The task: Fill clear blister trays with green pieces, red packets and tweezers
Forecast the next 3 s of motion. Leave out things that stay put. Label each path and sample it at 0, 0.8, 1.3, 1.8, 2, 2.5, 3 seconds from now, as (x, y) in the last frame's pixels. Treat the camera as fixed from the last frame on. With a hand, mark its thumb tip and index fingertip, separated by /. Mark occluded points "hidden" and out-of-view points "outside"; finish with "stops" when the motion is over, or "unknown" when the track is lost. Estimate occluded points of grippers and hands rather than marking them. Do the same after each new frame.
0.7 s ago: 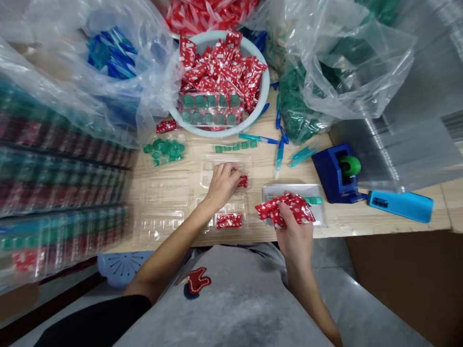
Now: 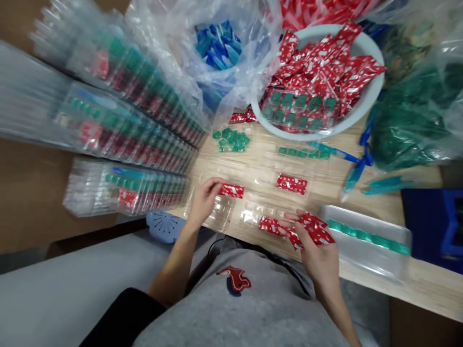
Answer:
red patterned packet: hidden (279, 217) (251, 208) (212, 219) (217, 221) (219, 220) hidden
bunch of red packets: (310, 229) (290, 227) (294, 230) (298, 227) (298, 230) (295, 222) (353, 258)
left hand: (221, 185)/(227, 185) (280, 215)/(280, 220) (233, 195)/(237, 193) (213, 217)/(218, 221) (215, 219)/(221, 218) (248, 217)/(255, 210) (334, 243)/(322, 246)
right hand: (296, 220)/(293, 216) (280, 228)/(276, 216) (285, 228)/(280, 224) (283, 228)/(284, 233) (279, 232)/(290, 235) (295, 227)/(284, 237) (414, 270)/(375, 273)

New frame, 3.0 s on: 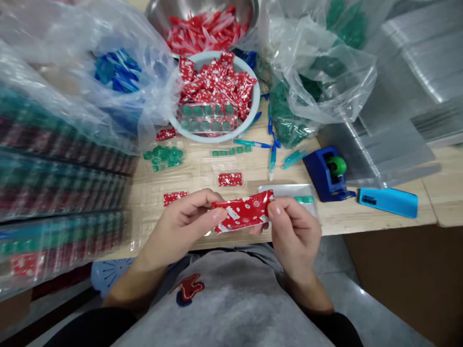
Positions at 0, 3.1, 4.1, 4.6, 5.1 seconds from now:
blue-capped teal tweezers: hidden hidden (222, 209) (206, 161) (201, 177)
blue-capped teal tweezers: hidden hidden (188, 233) (178, 212) (199, 218)
blue-capped teal tweezers: hidden hidden hidden (172, 214) (191, 220)
uncapped teal tweezers: hidden hidden (219, 202) (178, 183) (209, 190)
right hand: (270, 202)/(256, 215) (403, 247)/(398, 236) (260, 204)/(254, 200) (235, 164)/(232, 164) (249, 152)/(243, 147)

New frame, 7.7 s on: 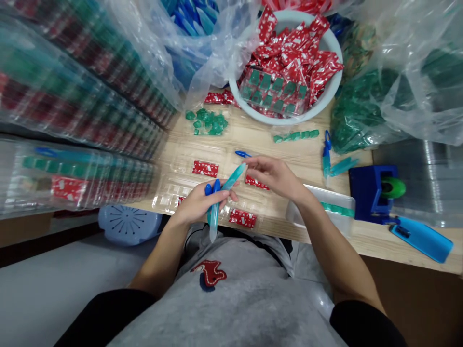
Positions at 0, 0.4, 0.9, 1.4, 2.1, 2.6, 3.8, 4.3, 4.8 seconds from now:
blue-capped teal tweezers: (215, 209) (212, 213) (222, 207) (243, 189) (257, 191) (241, 194) stops
blue-capped teal tweezers: (209, 200) (203, 205) (213, 203) (235, 201) (236, 205) (179, 186) (200, 150) stops
uncapped teal tweezers: (234, 177) (270, 183) (263, 198) (343, 168) (349, 176) (349, 176) hidden hidden hidden
left hand: (233, 192)/(237, 195) (233, 200)/(240, 189) (240, 197)/(243, 189) (249, 178)/(250, 171) (253, 183)/(257, 172) (156, 156)/(174, 161) (192, 148)/(192, 145) (189, 156)/(189, 153) (196, 156)/(197, 154)
right hand: (246, 169)/(240, 165) (287, 175)/(282, 171) (268, 205)/(261, 196) (332, 179)/(333, 173) (279, 205)/(274, 197) (253, 203)/(248, 200) (327, 119)/(320, 112) unknown

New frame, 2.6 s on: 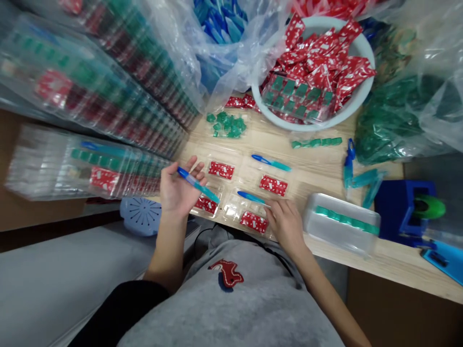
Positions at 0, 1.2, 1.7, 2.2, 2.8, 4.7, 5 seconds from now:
blue-capped teal tweezers: (198, 185) (218, 152) stops
blue-capped teal tweezers: hidden hidden hidden hidden (403, 143) (223, 190) (223, 190)
left hand: (179, 155)/(195, 161) (211, 150)/(210, 147) (207, 157)/(208, 155) (214, 158)/(215, 156) (230, 161)/(232, 158) (244, 185)/(247, 177) (334, 166)/(340, 168)
right hand: (266, 209)/(261, 206) (352, 129)/(345, 121) unknown

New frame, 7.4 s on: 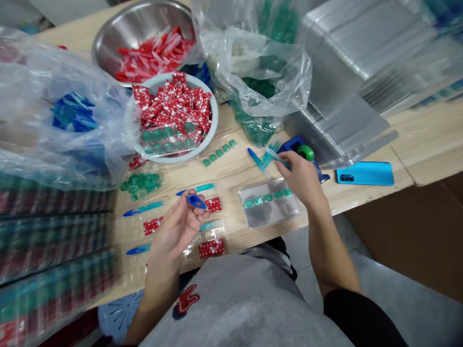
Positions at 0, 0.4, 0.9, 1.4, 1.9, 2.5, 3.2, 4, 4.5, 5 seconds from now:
uncapped teal tweezers: (276, 156) (244, 172) stops
uncapped teal tweezers: hidden hidden hidden (270, 167) (259, 161) (252, 175) stops
uncapped teal tweezers: hidden hidden hidden (272, 151) (272, 151) (273, 156) (281, 155) (276, 161) stops
blue-capped teal tweezers: (256, 160) (256, 160) (256, 160) (256, 160) (256, 160) (256, 160) (256, 160) (257, 149) (234, 205) (233, 221)
blue tweezer cap: (196, 201) (199, 203) (200, 203) (207, 205) (211, 209) (212, 204) (215, 212) (210, 219) (215, 253) (221, 252)
left hand: (192, 193)/(192, 194) (194, 193)/(196, 195) (193, 197)/(196, 196) (197, 200)/(201, 198) (199, 205)/(204, 200) (202, 201)/(205, 197) (206, 207)/(209, 202) (196, 211)/(201, 205) (176, 237)/(191, 233) (176, 242)/(190, 236)
right hand: (275, 163)/(274, 159) (259, 161)/(257, 161) (265, 152)/(267, 148) (274, 173)/(268, 166) (271, 171)/(266, 168) (268, 163)/(269, 158) (272, 168)/(272, 152) (257, 161)/(255, 154) (230, 222)/(224, 207) (236, 237)/(222, 224)

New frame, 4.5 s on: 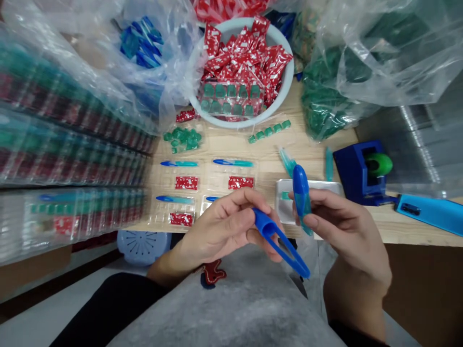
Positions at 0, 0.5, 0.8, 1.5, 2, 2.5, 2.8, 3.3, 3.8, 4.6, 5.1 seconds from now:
blue-capped teal tweezers: (302, 198) (296, 215) (295, 217) (304, 216) (364, 218) (427, 219) (395, 222) (333, 206) (289, 204) (255, 213) (256, 227)
blue tweezer cap: (279, 242) (285, 244) (286, 241) (285, 233) (257, 213) (278, 174) (310, 173) (311, 151) stops
left hand: (266, 213)/(266, 212) (268, 219)/(268, 216) (266, 222)/(269, 216) (270, 231)/(278, 221) (246, 210)/(250, 206) (284, 173)/(284, 168) (311, 175)/(305, 180) (265, 213)/(276, 214) (264, 218)/(271, 203) (253, 209)/(264, 207) (237, 217)/(255, 211)
right hand: (295, 215)/(291, 196) (293, 231)/(290, 214) (295, 233)/(286, 218) (304, 236)/(296, 216) (349, 219)/(339, 199) (416, 219)/(412, 205) (371, 220)/(370, 213) (320, 207)/(321, 202) (278, 210)/(282, 203) (259, 226)/(247, 205) (267, 241)/(262, 212)

